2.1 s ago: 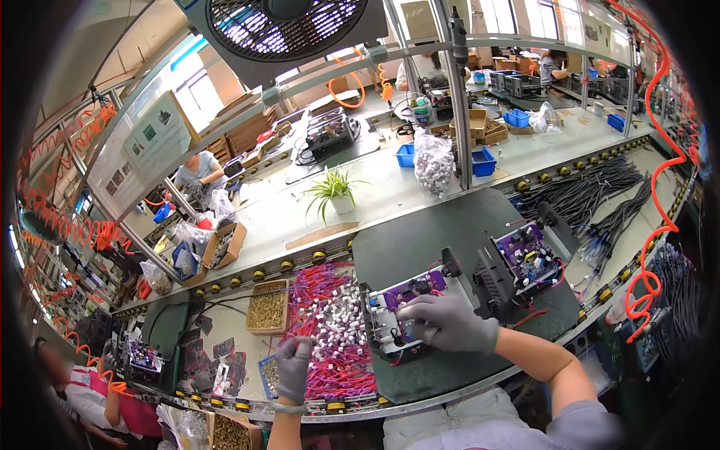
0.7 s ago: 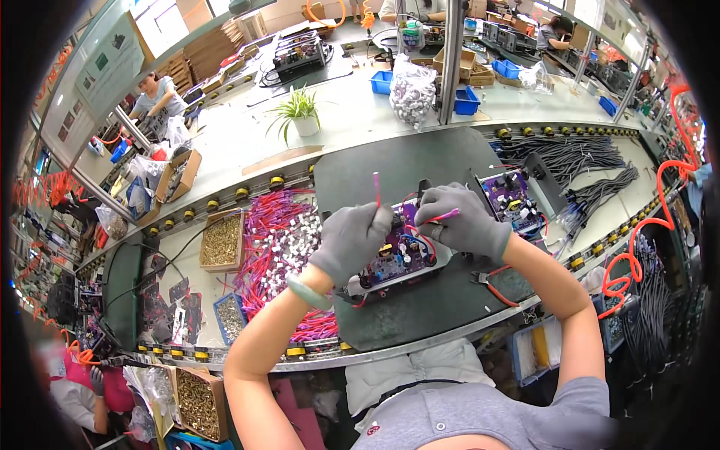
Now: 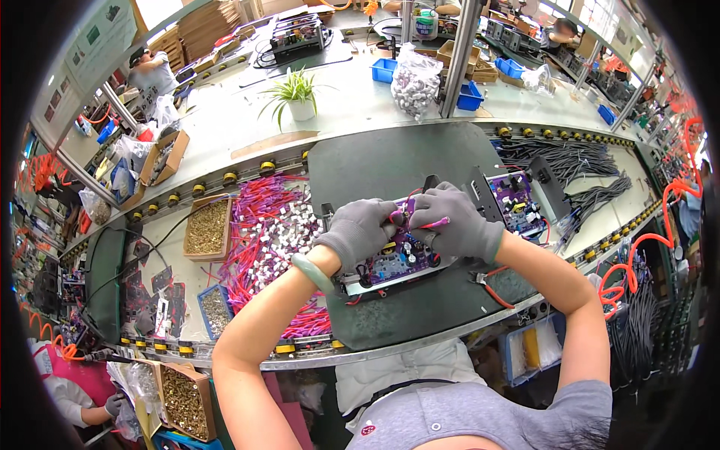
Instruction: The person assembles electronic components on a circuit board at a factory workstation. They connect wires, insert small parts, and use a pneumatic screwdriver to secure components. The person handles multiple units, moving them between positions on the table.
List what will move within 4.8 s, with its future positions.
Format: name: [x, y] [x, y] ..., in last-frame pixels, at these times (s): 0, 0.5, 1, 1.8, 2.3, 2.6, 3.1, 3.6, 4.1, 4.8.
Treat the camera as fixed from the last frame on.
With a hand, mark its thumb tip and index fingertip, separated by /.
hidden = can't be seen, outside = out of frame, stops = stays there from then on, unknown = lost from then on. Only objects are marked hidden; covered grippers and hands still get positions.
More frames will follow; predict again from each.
red wire with purple sleeves: [409, 225] [402, 219] [401, 212] [406, 214] [410, 209] [423, 201] [413, 204] [426, 203] [420, 204] [415, 207]
left hand: [392, 225]/[394, 218] [397, 239]/[391, 234] [400, 225]/[396, 220] [397, 234]/[401, 217] [404, 226]/[401, 216] [433, 216]/[429, 213] [420, 211]/[407, 209] stops
right hand: [418, 232]/[419, 229] [419, 237]/[413, 233] [415, 220]/[416, 215] [411, 228]/[414, 221] [417, 217]/[418, 211] [440, 206]/[439, 196] [429, 209]/[427, 206] [442, 210]/[439, 185] stops

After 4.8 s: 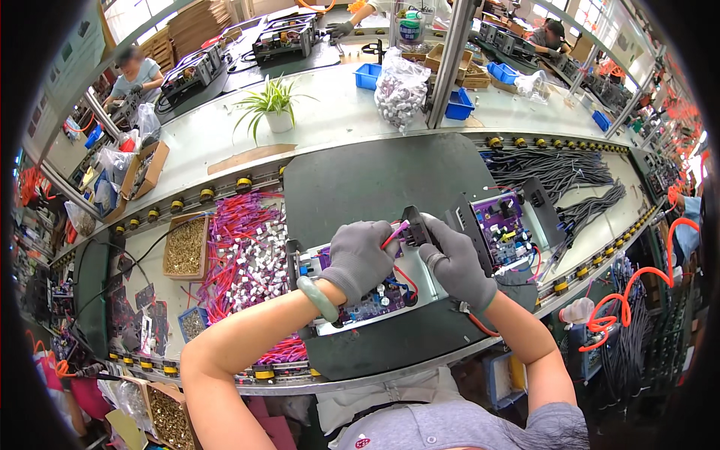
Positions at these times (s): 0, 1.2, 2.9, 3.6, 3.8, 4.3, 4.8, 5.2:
metal chassis with purple circuit board: [369, 283] [359, 279] [293, 288] stops
metal chassis with purple circuit board: [505, 232] [505, 232] [505, 238] [443, 252] stops
dark green work pallet: [396, 253] [396, 253] [418, 250] [380, 259] stops
left hand: [395, 241]/[385, 241] [382, 241]/[378, 238] [461, 233]/[448, 194] [396, 262]/[392, 214] [401, 262]/[396, 213] [399, 262]/[397, 219] stops
right hand: [425, 245]/[418, 214] [406, 242]/[408, 214] [537, 203]/[543, 195] [477, 192]/[482, 167] [440, 201]/[438, 196] [475, 212]/[470, 208] [465, 212]/[463, 211] [463, 213]/[463, 211]

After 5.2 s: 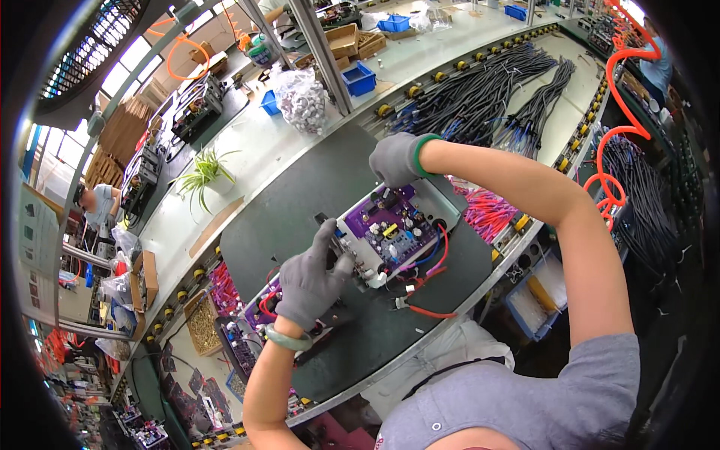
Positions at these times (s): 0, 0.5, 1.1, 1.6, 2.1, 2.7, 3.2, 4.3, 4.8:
left hand: [344, 258]/[330, 223] [354, 225]/[343, 198] [393, 201]/[392, 199] [419, 194]/[416, 205] [342, 229]/[331, 210] [348, 236]/[338, 217] [345, 233]/[337, 216] [420, 208]/[410, 206] [347, 221]/[342, 216]
right hand: [395, 180]/[396, 177] [429, 245]/[428, 241] [415, 206]/[414, 198] [425, 192]/[425, 190] [420, 205]/[417, 204] [419, 215]/[418, 212] [424, 210]/[411, 210] [420, 203]/[421, 195] [414, 193]/[419, 193]

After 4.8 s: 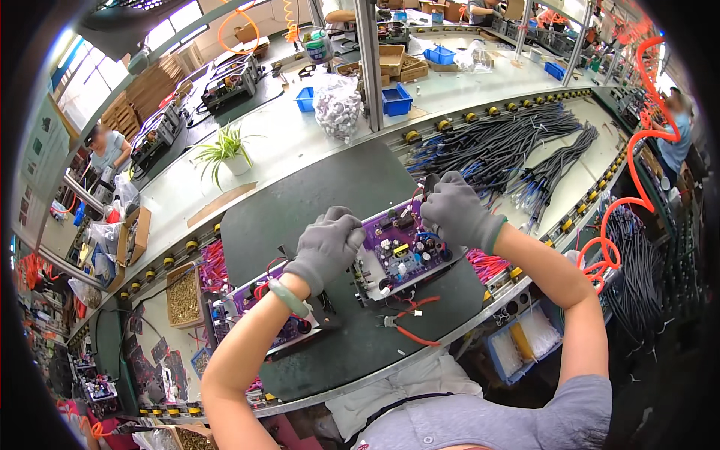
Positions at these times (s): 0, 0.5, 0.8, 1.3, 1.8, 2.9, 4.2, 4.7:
left hand: [361, 230]/[356, 225] [363, 236]/[360, 232] [364, 239]/[362, 233] [365, 238]/[361, 232] [389, 282]/[382, 249] [378, 206]/[363, 215] [371, 207]/[360, 217] [342, 240]/[338, 225]
right hand: [429, 220]/[434, 221] [435, 224]/[435, 224] [435, 229]/[435, 228] [439, 225]/[438, 223] [425, 218]/[426, 214] [386, 275]/[373, 266] [374, 272]/[377, 255] [351, 252]/[358, 256]

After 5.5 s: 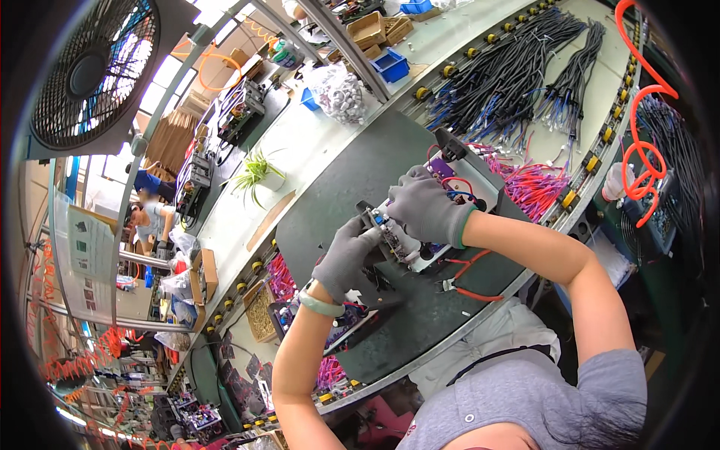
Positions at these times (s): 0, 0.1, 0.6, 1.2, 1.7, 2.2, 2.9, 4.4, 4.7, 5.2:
metal chassis with purple circuit board: [430, 207] [428, 207] [429, 207] [427, 206] [425, 224] [437, 209] stops
red wire with purple sleeves: hidden hidden hidden hidden hidden hidden hidden [542, 128] [531, 145] [421, 180]
left hand: [380, 226]/[382, 219] [380, 228]/[385, 222] [380, 231]/[386, 224] [375, 230]/[373, 221] [395, 216]/[386, 211] [402, 232]/[364, 205] [403, 235]/[381, 235] [435, 203]/[435, 181] [520, 212]/[518, 206] [411, 184]/[410, 186]
right hand: [406, 218]/[403, 216] [406, 220]/[404, 218] [405, 222]/[404, 222] [403, 223]/[404, 222] [405, 220]/[396, 217] [402, 211]/[405, 213] [394, 217]/[403, 221] [540, 140]/[539, 139] [519, 153]/[502, 150] [441, 171]/[438, 166]

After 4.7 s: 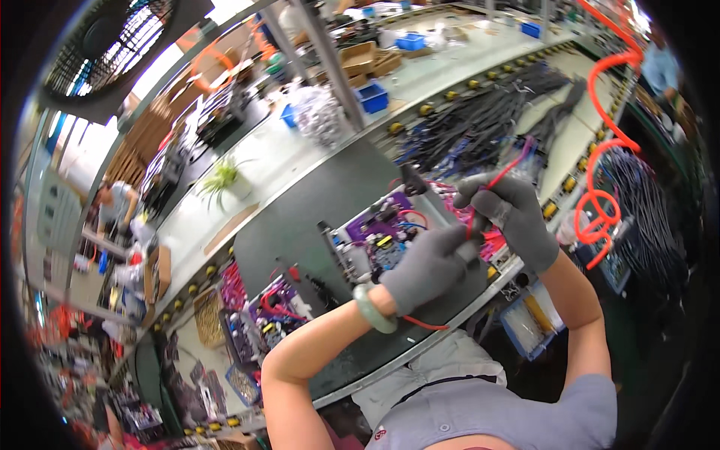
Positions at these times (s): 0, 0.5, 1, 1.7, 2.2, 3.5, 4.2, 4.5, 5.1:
red wire with purple sleeves: [491, 187] [384, 208] [394, 213] [398, 218] [398, 218] [384, 211] [380, 213] [383, 210] [393, 205]
left hand: [473, 247]/[472, 241] [374, 210]/[373, 212] [395, 228]/[394, 220] [395, 230]/[392, 228] [395, 230]/[393, 228] [393, 217]/[387, 218] [386, 225]/[382, 223] [392, 220]/[385, 221] [397, 220]/[389, 219]
right hand: [477, 193]/[463, 189] [404, 202]/[401, 197] [408, 218]/[409, 210] [409, 218]/[415, 210] [411, 220]/[414, 212] [403, 208]/[402, 202] stops

